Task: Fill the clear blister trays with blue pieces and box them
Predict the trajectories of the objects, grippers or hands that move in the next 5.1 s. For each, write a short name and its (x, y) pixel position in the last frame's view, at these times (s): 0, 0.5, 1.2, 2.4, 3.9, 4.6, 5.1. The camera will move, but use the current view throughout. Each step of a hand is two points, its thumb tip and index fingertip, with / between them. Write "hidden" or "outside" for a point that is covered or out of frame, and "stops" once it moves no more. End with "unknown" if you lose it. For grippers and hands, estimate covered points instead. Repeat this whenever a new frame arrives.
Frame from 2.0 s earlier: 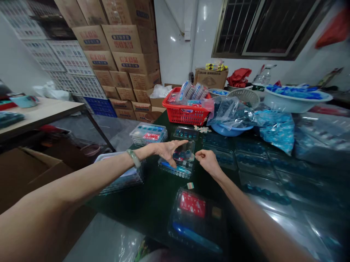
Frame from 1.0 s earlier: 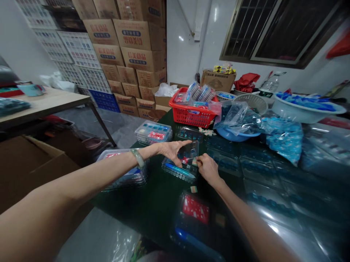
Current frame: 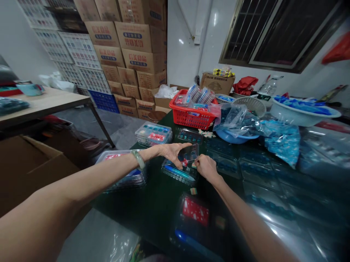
clear stationery tray with red card and blue pen: (181, 166) (181, 166) (183, 166) (181, 167) (184, 167) (207, 161) (170, 172)
small beige eraser: (194, 191) (194, 191) (193, 191) (196, 163) hidden hidden hidden
left hand: (182, 170)/(193, 143) (182, 170)/(194, 144) (184, 169)/(195, 144) (183, 168)/(195, 143) (185, 179)/(201, 156) (198, 168)/(198, 125) (149, 168)/(159, 157)
right hand: (197, 162)/(196, 163) (197, 164)/(197, 166) (199, 191)/(196, 194) (198, 162)/(198, 162) (205, 177)/(203, 179) (227, 168)/(224, 165) (198, 180)/(194, 173)

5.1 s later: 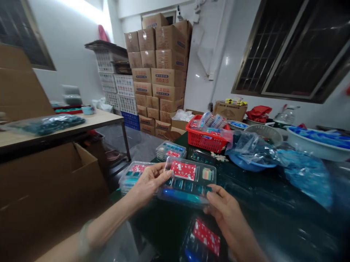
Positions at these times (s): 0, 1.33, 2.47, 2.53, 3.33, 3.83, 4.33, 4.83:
clear stationery tray with red card and blue pen: (187, 182) (147, 169) stops
clear stationery tray with red card and blue pen: (207, 245) (207, 245) (215, 256) (219, 261) (229, 234) (227, 232) (224, 234) (224, 234)
clear blister lid with teal pieces: (238, 188) (238, 188) (238, 188) (238, 188) (238, 188) (238, 187) (233, 183) (202, 188)
left hand: (175, 173)/(180, 167) (134, 166)/(129, 159) outside/(231, 221) outside/(233, 233) outside/(243, 238) (229, 250)/(237, 232) (216, 194)/(214, 190) (197, 187)/(199, 177)
right hand: (210, 192)/(207, 187) (223, 216)/(220, 212) (248, 205)/(244, 200) (248, 210)/(243, 201) (262, 218)/(257, 212) (253, 204)/(250, 205) (246, 199)/(244, 201) (216, 210)/(214, 222)

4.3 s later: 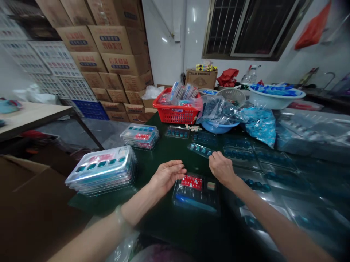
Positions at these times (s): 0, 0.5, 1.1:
clear blister lid with teal pieces: (202, 151) (166, 167) (171, 164)
left hand: (184, 166)/(183, 163) (158, 168)/(163, 156) (157, 148)/(180, 147)
right hand: (214, 160)/(212, 163) (180, 183)/(179, 193) (226, 222)/(224, 206)

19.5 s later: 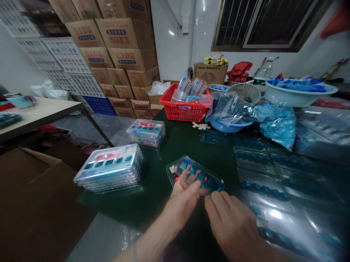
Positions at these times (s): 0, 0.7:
clear stationery tray with red card and blue pen: (180, 173) (189, 179)
clear blister lid with teal pieces: (199, 177) (148, 167)
left hand: (197, 182)/(194, 166) (114, 163)/(151, 146)
right hand: (211, 205)/(208, 207) (183, 208)/(185, 200)

